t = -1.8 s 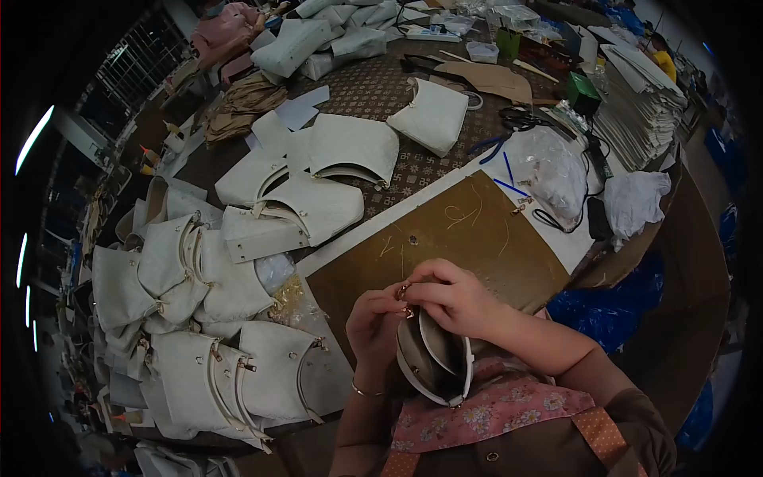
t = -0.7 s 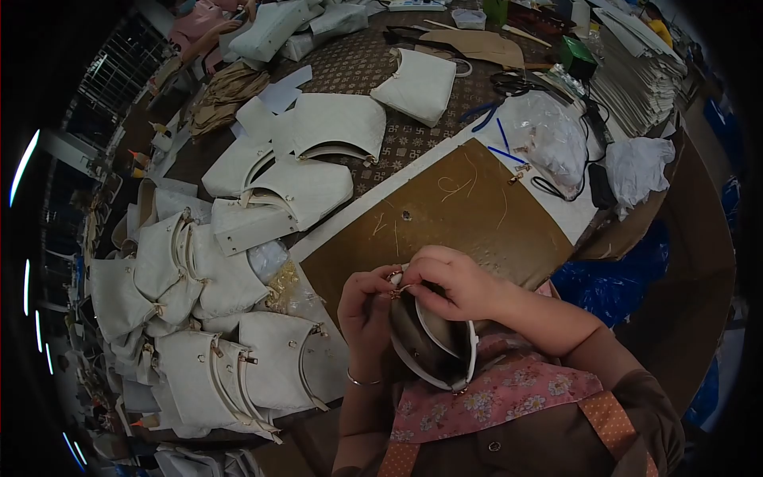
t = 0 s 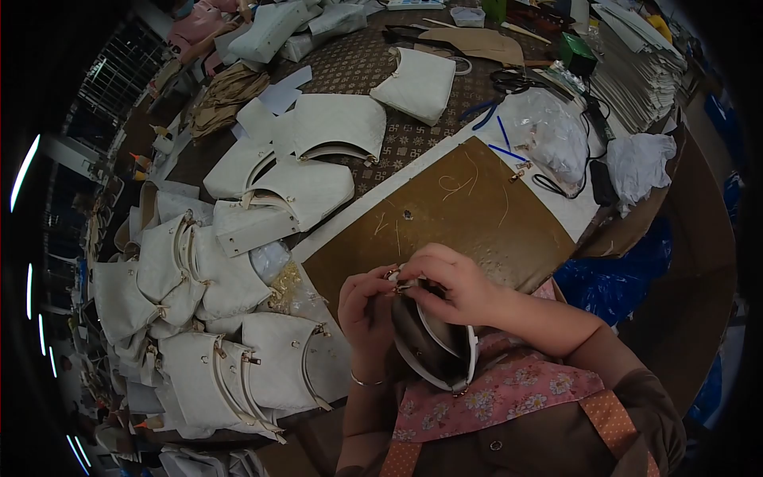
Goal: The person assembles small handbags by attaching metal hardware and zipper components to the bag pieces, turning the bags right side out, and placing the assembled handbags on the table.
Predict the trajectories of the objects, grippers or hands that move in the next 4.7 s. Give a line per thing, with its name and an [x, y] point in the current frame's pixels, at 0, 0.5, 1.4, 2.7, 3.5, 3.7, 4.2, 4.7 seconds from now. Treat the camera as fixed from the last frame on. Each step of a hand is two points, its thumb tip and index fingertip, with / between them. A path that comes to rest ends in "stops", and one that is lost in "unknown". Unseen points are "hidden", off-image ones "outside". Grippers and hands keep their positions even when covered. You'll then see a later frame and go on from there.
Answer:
white zippered handbag: [435, 337] [435, 343] [438, 340] [436, 330] [408, 337] [395, 352] [109, 304] [201, 222]
gold metal zipper slider: [402, 289] hidden hidden [464, 378] [461, 381] [465, 392] hidden hidden
left hand: [389, 288]/[389, 285] [415, 303]/[399, 287] [415, 296]/[407, 285] [370, 281]/[373, 277] [371, 269]/[369, 252] [403, 336]/[382, 283] [169, 306]/[153, 298] [304, 221]/[289, 214]
right hand: [416, 293]/[406, 281] [416, 289]/[405, 281] [418, 289]/[410, 283] [471, 386]/[472, 384] [466, 389]/[473, 384] [471, 394]/[471, 389] [463, 318]/[450, 306] [483, 269]/[483, 269]

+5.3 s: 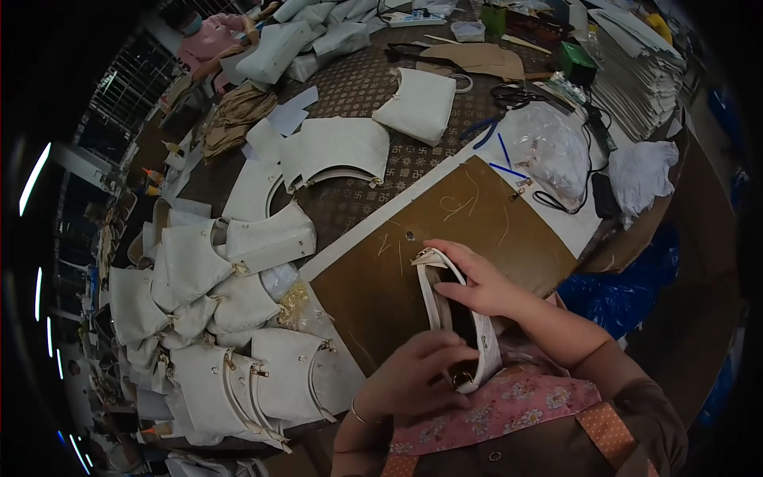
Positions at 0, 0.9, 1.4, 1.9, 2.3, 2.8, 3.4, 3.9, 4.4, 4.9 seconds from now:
white zippered handbag: [459, 320] [455, 335] [456, 337] [453, 360] [457, 357] [460, 350] [447, 352] stops
gold metal zipper slider: [516, 196] [517, 191] [498, 209] [440, 289] [443, 298] [438, 308] [418, 310] [416, 308] [420, 307] [417, 301]
left hand: [461, 396]/[471, 360] [415, 293]/[422, 293] [420, 292]/[422, 285] [416, 302]/[414, 293] [428, 305]/[423, 299] [428, 305]/[425, 295] [400, 306]/[402, 306] [403, 309]/[407, 306] [425, 313]/[417, 297] [424, 303]/[419, 293]
right hand: [439, 293]/[430, 243] [517, 193]/[526, 191] [501, 217]/[498, 212] [448, 306]/[441, 300] [452, 311]/[444, 303] [451, 310]/[437, 299] [436, 305]/[432, 299] [433, 309]/[431, 297] [431, 304]/[425, 295] [437, 299]/[427, 295]

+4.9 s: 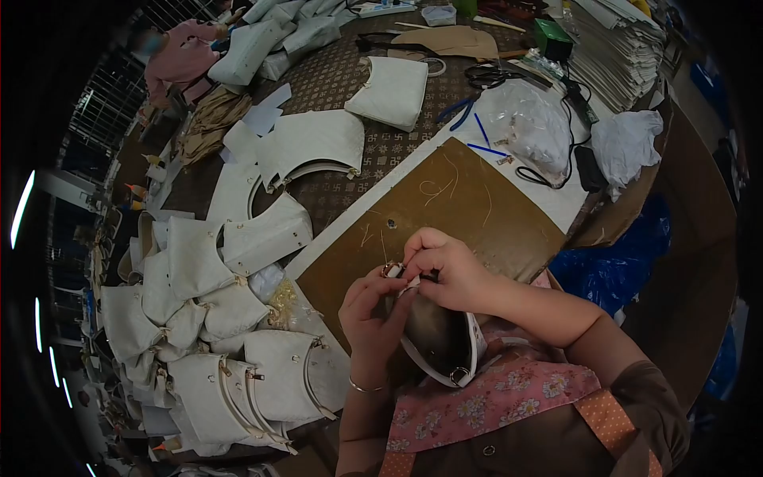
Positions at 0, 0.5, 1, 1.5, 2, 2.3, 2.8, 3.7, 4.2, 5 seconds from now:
white zippered handbag: [440, 337] [437, 333] [414, 322] [427, 328] [428, 324] [424, 319] [438, 345] [438, 343] [438, 343] [415, 352]
gold metal zipper slider: [400, 289] [396, 283] [418, 317] [440, 351] [461, 382] [451, 361] [384, 282] [393, 291] [396, 289] hidden
left hand: [408, 291]/[401, 281] [380, 277]/[378, 275] [348, 294]/[352, 293] [362, 291]/[369, 289] [370, 283]/[372, 280] [376, 279]/[375, 266] [376, 285]/[377, 273] [380, 291]/[381, 289] [390, 290]/[386, 287] [339, 279]/[355, 277]
right hand: [421, 285]/[409, 283] [412, 294]/[404, 292] [464, 391]/[461, 387] [471, 400]/[466, 395] [464, 386]/[460, 384] [456, 366]/[448, 362] [392, 284]/[376, 277] [398, 296]/[385, 286] [400, 294]/[392, 283] [399, 324]/[398, 318]

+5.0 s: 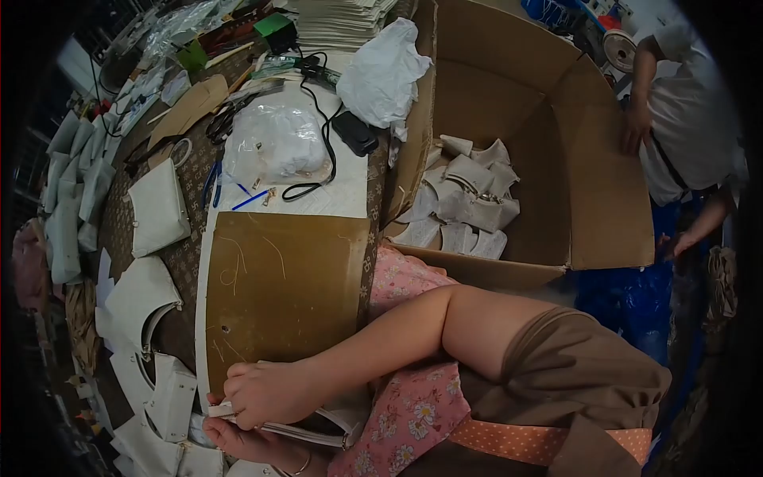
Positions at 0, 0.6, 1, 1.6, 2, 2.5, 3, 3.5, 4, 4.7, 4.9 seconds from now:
white zippered handbag: [308, 426] [282, 409] [298, 407] [303, 388] [285, 370] [246, 122] [254, 128] stops
white zippered handbag: [159, 209] [159, 209] [159, 209] [159, 209] [159, 209] [159, 209] [159, 209] [169, 211] [165, 217] [207, 339] [202, 357]
gold metal zipper slider: hidden hidden [324, 432] [326, 398] [287, 354] hidden hidden hidden hidden hidden hidden
left hand: [207, 419]/[216, 409] [207, 421]/[214, 413] [205, 422]/[216, 405] [223, 392]/[224, 382] [222, 399]/[222, 388] [241, 370]/[234, 368] [147, 257]/[126, 260] [179, 244]/[153, 247] [171, 245]/[155, 244] [236, 377]/[204, 367] [241, 394]/[211, 390]
right hand: [261, 427]/[259, 422] [349, 461]/[331, 447] outside [363, 390]/[308, 356] [314, 367]/[303, 352] [238, 157]/[257, 134] [275, 246]/[269, 236] [270, 245]/[264, 237] [265, 198]/[273, 191] [261, 209]/[266, 197] [269, 202]/[273, 196]

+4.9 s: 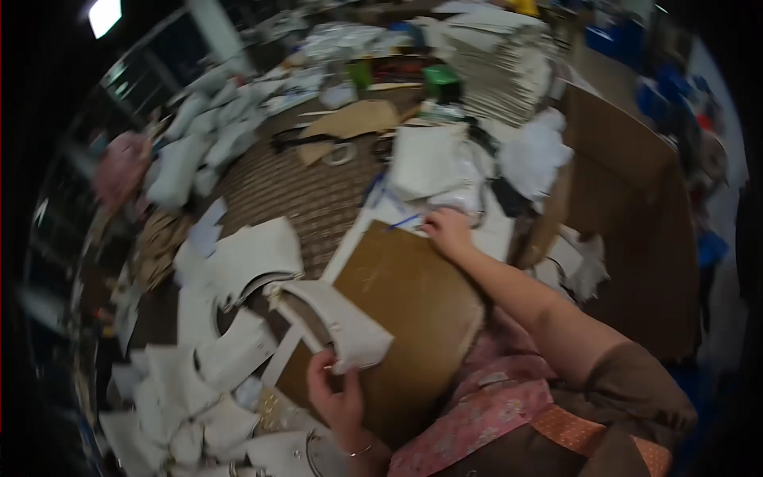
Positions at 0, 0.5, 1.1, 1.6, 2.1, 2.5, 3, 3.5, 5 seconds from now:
white zippered handbag: [334, 324] [311, 329] [316, 330] [367, 363] [394, 379] [412, 402] [404, 401] [405, 402] [415, 408]
gold metal zipper slider: [419, 227] [423, 227] [429, 228] [388, 310] [384, 351] [384, 362] [386, 365] [384, 362] hidden
left hand: [355, 370]/[328, 355] [344, 365]/[318, 351] [356, 371]/[361, 366] [407, 421]/[389, 400] [352, 351]/[338, 319] [369, 392]/[372, 363] [364, 373]/[359, 359] [381, 389]/[384, 381] [376, 384]/[364, 381]
right hand: [426, 227]/[430, 224] [427, 218]/[429, 215] [430, 222]/[426, 219] [390, 295]/[376, 300] [391, 353]/[377, 345] [392, 363]/[379, 355] [394, 363]/[381, 364] [391, 365]/[381, 356] [386, 382]/[369, 383]

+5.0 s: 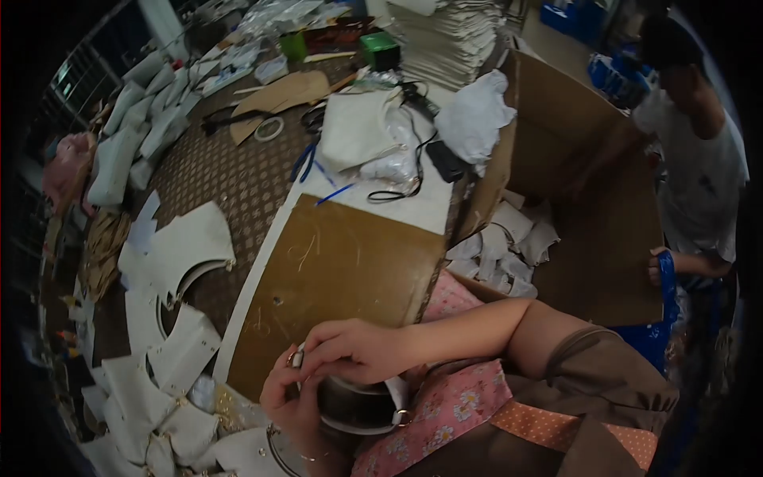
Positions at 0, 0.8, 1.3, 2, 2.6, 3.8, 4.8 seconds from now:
white zippered handbag: [360, 397] [368, 394] [349, 383] [341, 399] [337, 401] [332, 407] [337, 409]
left hand: [316, 373]/[303, 371] [311, 370]/[303, 371] [308, 363]/[302, 364] [299, 379]/[297, 382] [282, 380]/[281, 383] [277, 385]/[270, 383] [284, 383]/[277, 379]
right hand: [322, 371]/[303, 375] [333, 371]/[314, 351] [602, 131]/[598, 126] [303, 372]/[276, 370] [302, 365]/[287, 368] [297, 376]/[280, 376] [293, 380]/[283, 380]

